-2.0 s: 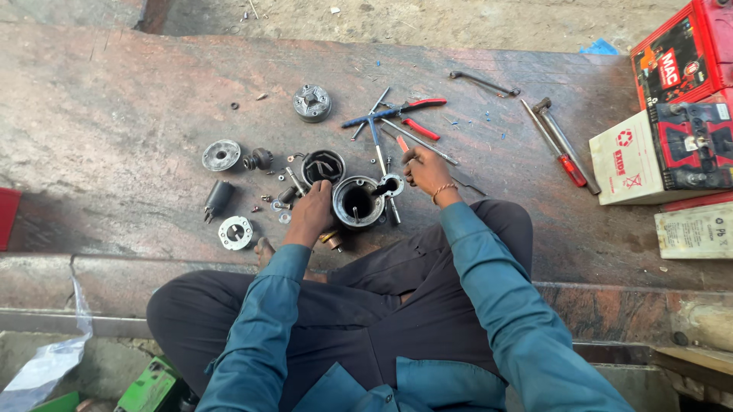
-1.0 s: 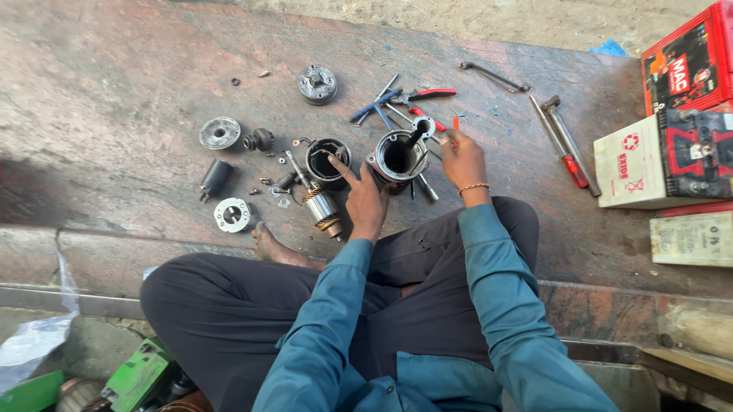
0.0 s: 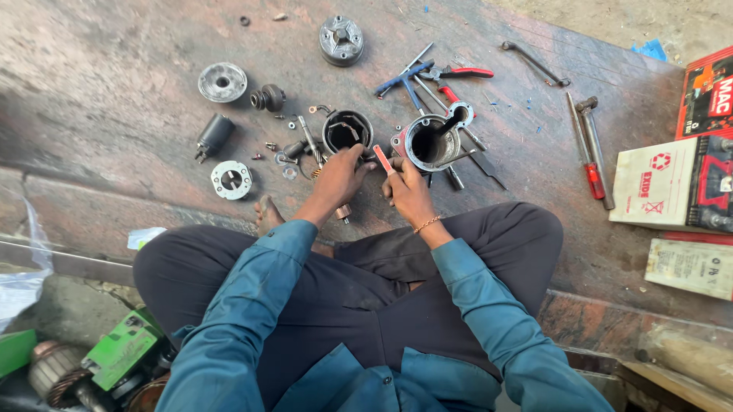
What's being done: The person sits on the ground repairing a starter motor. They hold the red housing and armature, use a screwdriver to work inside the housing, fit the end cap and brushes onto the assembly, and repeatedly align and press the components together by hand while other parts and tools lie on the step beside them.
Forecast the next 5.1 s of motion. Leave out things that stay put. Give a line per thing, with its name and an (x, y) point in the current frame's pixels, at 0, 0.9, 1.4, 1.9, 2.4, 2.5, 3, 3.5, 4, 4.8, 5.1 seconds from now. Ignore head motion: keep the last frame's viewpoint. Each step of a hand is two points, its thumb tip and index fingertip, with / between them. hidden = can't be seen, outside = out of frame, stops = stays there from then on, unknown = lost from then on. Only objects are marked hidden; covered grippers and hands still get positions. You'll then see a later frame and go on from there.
thin red blade tool: (384, 160) (380, 166) (376, 158) (378, 154) (374, 161) (375, 153) (372, 156) (381, 144) (372, 152) stops
left hand: (372, 167)/(363, 154) (370, 151)/(376, 166) (367, 149)/(379, 163) (371, 151)/(388, 158) (368, 151)/(381, 159) (368, 147)/(383, 154) (366, 145)/(380, 153) (361, 136)/(378, 141) (361, 142)/(377, 149) stops
right hand: (391, 170)/(387, 167) (383, 175)/(384, 153) (379, 168)/(380, 146) (380, 163)/(382, 142) (378, 167)/(378, 143) (377, 167)/(377, 143) (375, 161)/(373, 139) (382, 151)/(382, 131) (375, 162)/(372, 140) stops

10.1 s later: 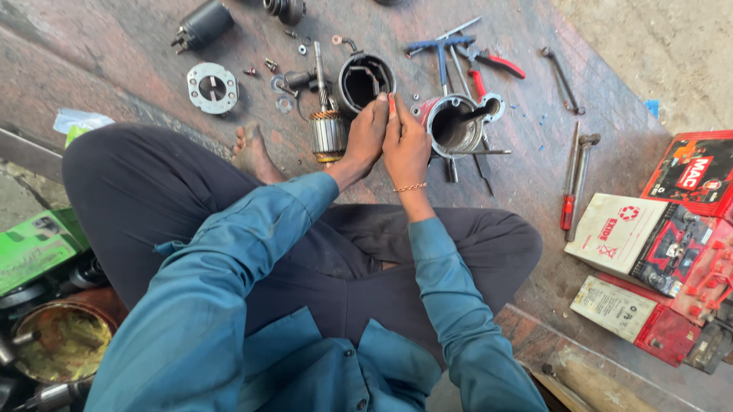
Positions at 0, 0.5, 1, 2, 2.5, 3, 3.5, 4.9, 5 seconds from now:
small carbon brush on wire lead: (386, 98) (382, 97) (375, 108) (378, 100) (383, 97) (385, 96) (386, 93) (385, 100) (384, 100)
left hand: (381, 97)/(387, 115) (378, 95)/(385, 112) (366, 89)/(371, 120) (372, 93)/(388, 114) (378, 95)/(394, 113) stops

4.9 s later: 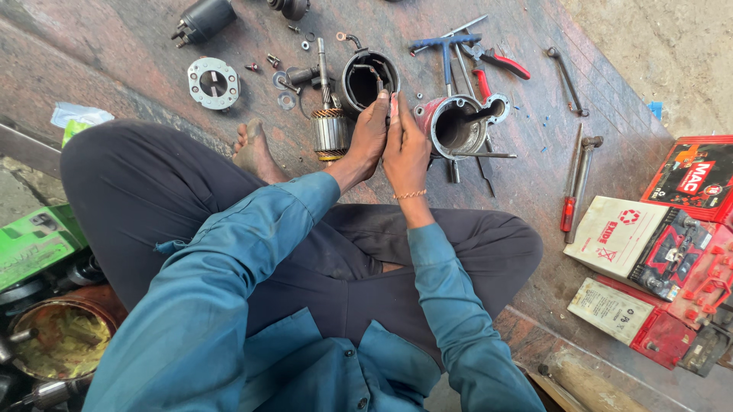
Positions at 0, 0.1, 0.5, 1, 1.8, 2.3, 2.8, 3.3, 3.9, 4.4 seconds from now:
thin red blade tool: (394, 108) (393, 107) (394, 105) (393, 109) (397, 104) (389, 116) (399, 124) (387, 150) (382, 160) (385, 116)
small carbon brush on wire lead: (388, 97) (387, 97) (388, 96) (387, 95) (392, 95) (383, 103) (365, 136) (360, 168) (357, 176) (372, 132)
left hand: (382, 94)/(401, 108) (381, 94)/(401, 110) (381, 94)/(401, 109) (382, 92)/(399, 108) (386, 95)/(401, 109) (378, 98)/(394, 117) (357, 115)/(366, 144) (352, 148)/(362, 171) (347, 155)/(359, 180) (362, 121)/(376, 133)
right hand: (396, 115)/(402, 91) (396, 115)/(401, 91) (397, 118)/(403, 95) (396, 116)/(402, 92) (397, 117)/(401, 95) (393, 125)/(396, 104) (400, 135)/(405, 111) (394, 160)/(398, 139) (390, 170)/(391, 151) (386, 134)/(380, 124)

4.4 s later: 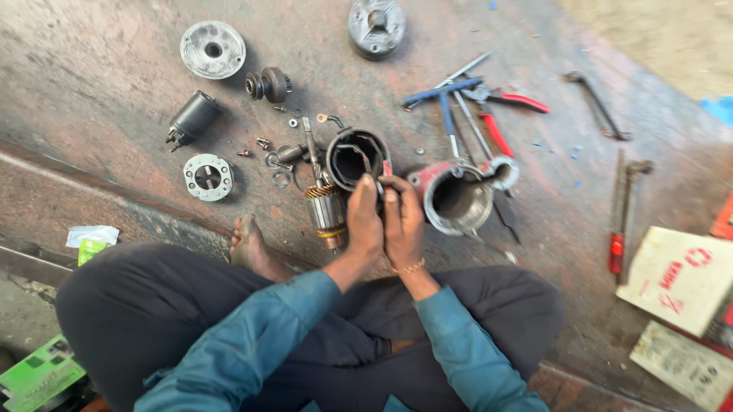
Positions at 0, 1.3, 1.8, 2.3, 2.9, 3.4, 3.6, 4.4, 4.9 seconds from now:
thin red blade tool: (388, 172) (410, 150) (403, 152) (402, 155) (404, 149) (408, 146) (404, 156) (404, 151) (408, 148)
small carbon brush on wire lead: (378, 187) (393, 151) (388, 153) (392, 150) (394, 155) stops
left hand: (366, 178)/(383, 186) (392, 136)/(401, 146) (389, 162)/(383, 145) (393, 160)/(389, 147) (391, 157)/(391, 144) (395, 164)/(392, 153) (394, 162)/(391, 152) stops
right hand: (391, 191)/(384, 179) (410, 156)/(413, 136) (404, 158)/(403, 138) (403, 165)/(409, 140) stops

